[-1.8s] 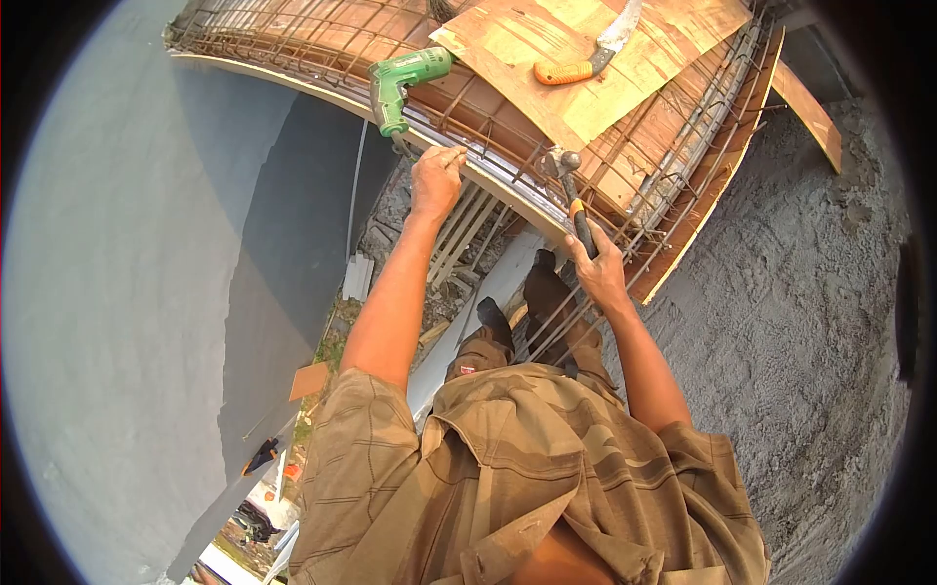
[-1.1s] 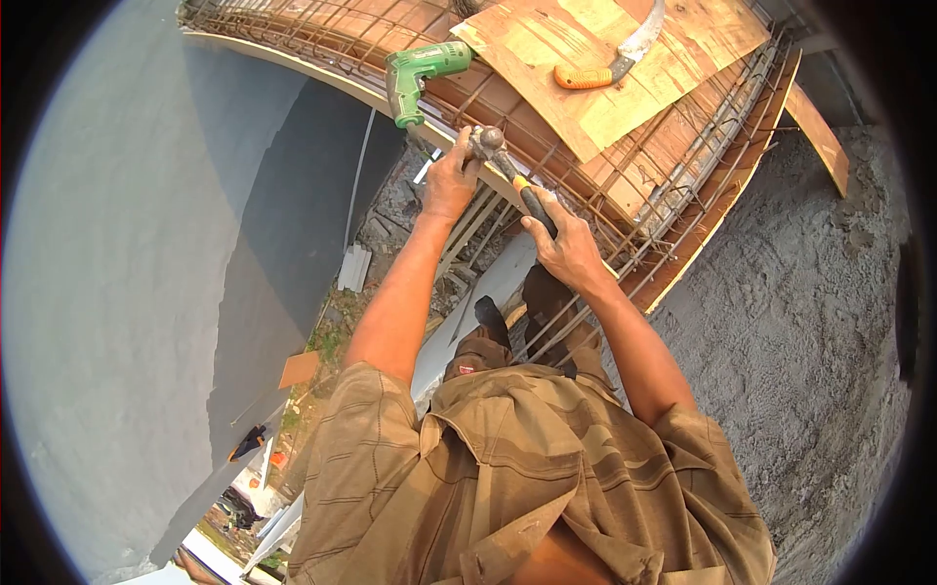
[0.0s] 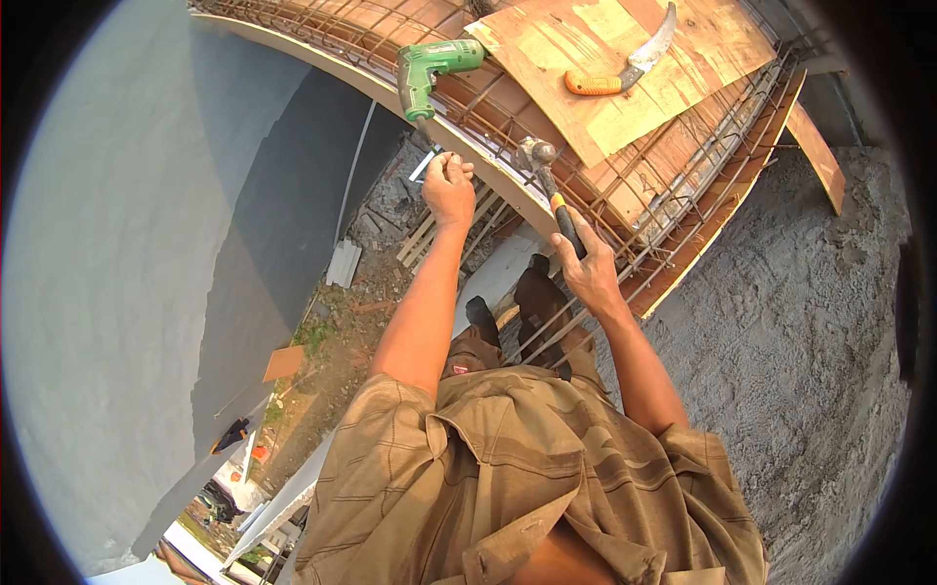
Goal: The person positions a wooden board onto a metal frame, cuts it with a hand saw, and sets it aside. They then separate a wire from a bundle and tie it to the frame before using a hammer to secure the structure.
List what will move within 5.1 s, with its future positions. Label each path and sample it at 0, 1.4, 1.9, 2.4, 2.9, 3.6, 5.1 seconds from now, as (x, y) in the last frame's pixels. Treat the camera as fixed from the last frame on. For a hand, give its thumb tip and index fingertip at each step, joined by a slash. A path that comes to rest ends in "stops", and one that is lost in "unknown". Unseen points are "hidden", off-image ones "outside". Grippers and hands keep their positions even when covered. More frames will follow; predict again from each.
hammer with black and orange handle: (555, 199) (631, 327) (631, 335) (625, 328) (620, 328) (614, 325) (554, 179)
left hand: (463, 155)/(463, 151) (449, 476)/(452, 463) (409, 484)/(425, 470) (427, 483)/(433, 462) (389, 520)/(397, 502) (416, 452)/(405, 443) (473, 143)/(473, 138)
right hand: (556, 235)/(568, 207) (615, 358)/(632, 339) (613, 366)/(631, 346) (608, 358)/(629, 337) (604, 360)/(622, 339) (600, 360)/(615, 339) (557, 222)/(568, 186)

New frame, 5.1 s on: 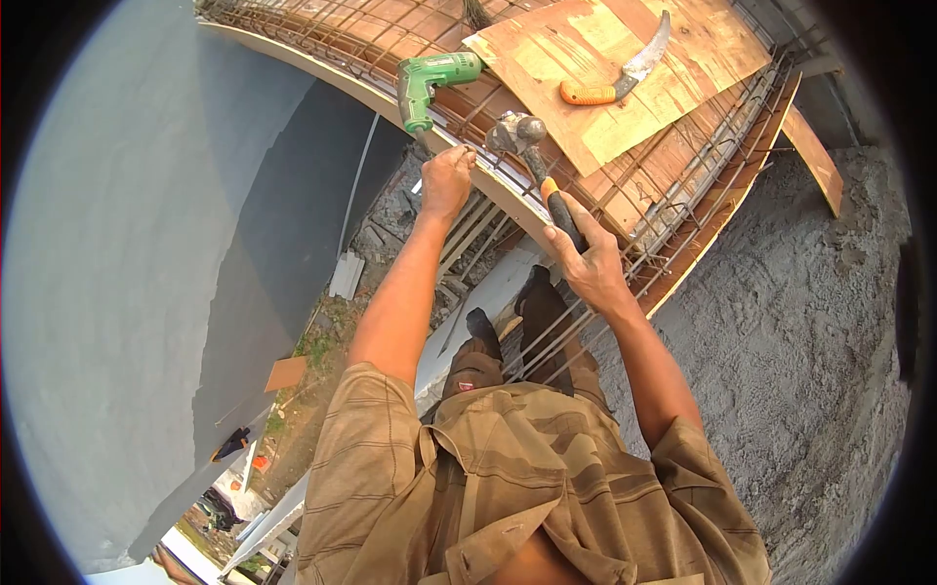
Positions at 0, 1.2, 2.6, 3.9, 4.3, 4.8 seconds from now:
hammer with black and orange handle: (546, 186) (514, 184) (509, 181) (588, 216) (594, 231) (608, 234)
left hand: (470, 153)/(470, 149) (473, 162)/(472, 157) (475, 166)/(470, 162) (485, 153)/(481, 151) (478, 154)/(475, 154) (472, 133)/(469, 133)
right hand: (549, 228)/(560, 193) (525, 223)/(530, 189) (520, 220)/(527, 190) (587, 253)/(598, 229) (592, 264)/(602, 243) (599, 265)/(608, 247)

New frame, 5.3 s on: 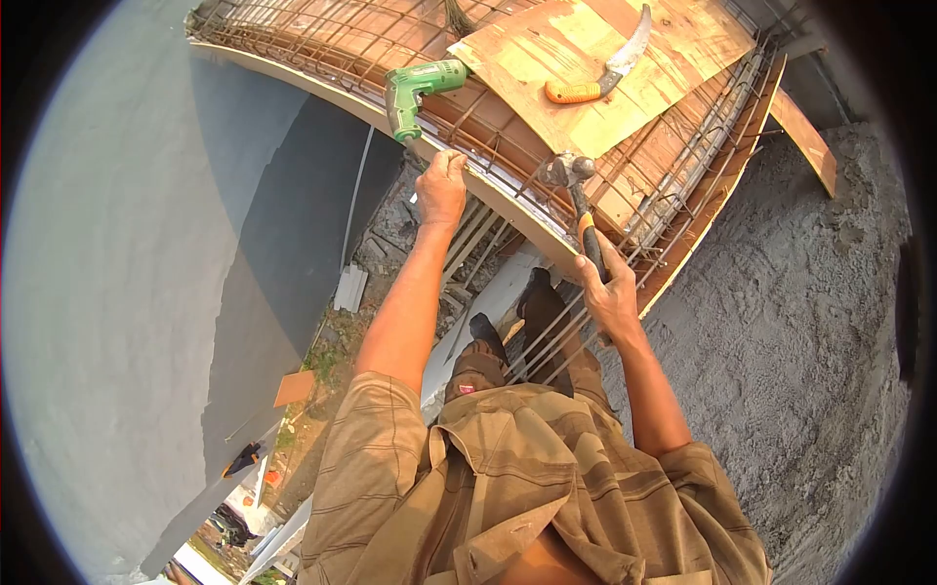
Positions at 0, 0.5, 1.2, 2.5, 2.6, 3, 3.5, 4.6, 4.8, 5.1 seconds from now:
hammer with black and orange handle: (583, 218) (497, 193) (502, 187) (502, 190) (503, 192) (497, 187) (589, 211) (569, 219) (525, 205) (493, 186)
left hand: (462, 156)/(458, 155) (459, 170)/(456, 169) (466, 168)/(457, 171) (465, 171)/(461, 173) (464, 172)/(461, 177) (467, 171)/(462, 168) (471, 163)/(466, 163) (495, 182)/(464, 171) (495, 184)/(469, 178) (492, 183)/(473, 175)
right hand: (579, 256)/(589, 230) (516, 232)/(520, 195) (519, 224)/(523, 190) (518, 227)/(523, 193) (518, 227)/(523, 191) (517, 221)/(522, 188) (582, 250)/(594, 226) (574, 252)/(582, 228) (545, 238)/(551, 209) (513, 215)/(521, 187)

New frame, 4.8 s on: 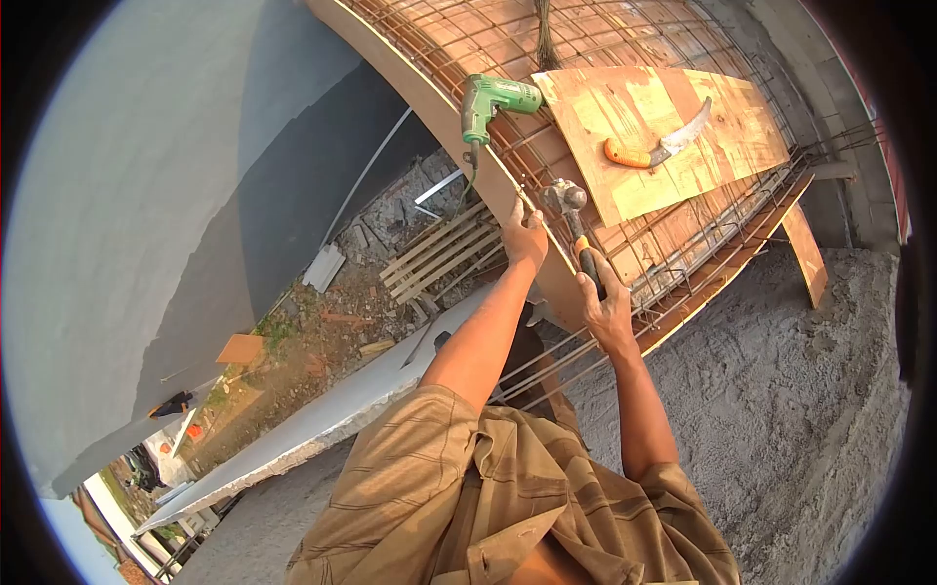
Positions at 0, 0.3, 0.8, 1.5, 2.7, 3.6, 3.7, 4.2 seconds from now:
hammer with black and orange handle: (580, 241) (557, 216) (552, 217) (590, 236) (727, 265) stops
plywood board: (662, 137) (662, 137) (662, 137) (662, 137) (662, 137) (674, 138) (680, 145) (704, 147)
curved hand saw with orange handle: (662, 149) (662, 149) (662, 149) (662, 149) (662, 149) (663, 150) (676, 156) (710, 151)
left hand: (538, 213)/(514, 199) (537, 211)/(518, 198) (536, 210)/(518, 195) (527, 199)/(516, 184) (531, 195)/(525, 187) (537, 202)/(507, 177) (538, 194)/(497, 172) (529, 194)/(488, 174)
right hand: (582, 275)/(591, 252) (561, 247)/(571, 224) (555, 251)/(565, 229) (586, 268)/(595, 250) (673, 180)/(688, 180) (699, 187)/(690, 187) (713, 192)/(703, 191) (703, 102)/(710, 103)

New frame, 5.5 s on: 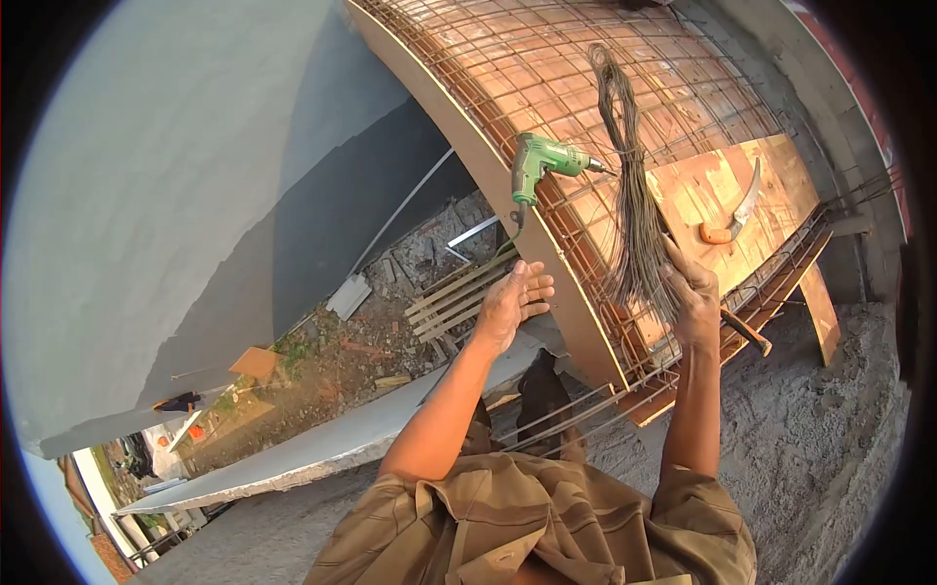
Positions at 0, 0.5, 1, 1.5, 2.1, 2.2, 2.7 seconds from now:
bundle of tie wire: (632, 190) (508, 259) (488, 383) (502, 390) (499, 390) (499, 391) (494, 398)
left hand: (522, 263)/(542, 268) (494, 335)/(476, 300) (462, 424)/(449, 392) (467, 427)/(459, 391) (466, 424)/(455, 387) (466, 425)/(455, 387) (465, 431)/(454, 395)
right hand: (660, 270)/(657, 242) (596, 372)/(608, 336) (569, 384)/(582, 363) (593, 402)/(599, 400) (585, 405)/(589, 402) (583, 408)/(588, 403) (574, 410)/(569, 413)

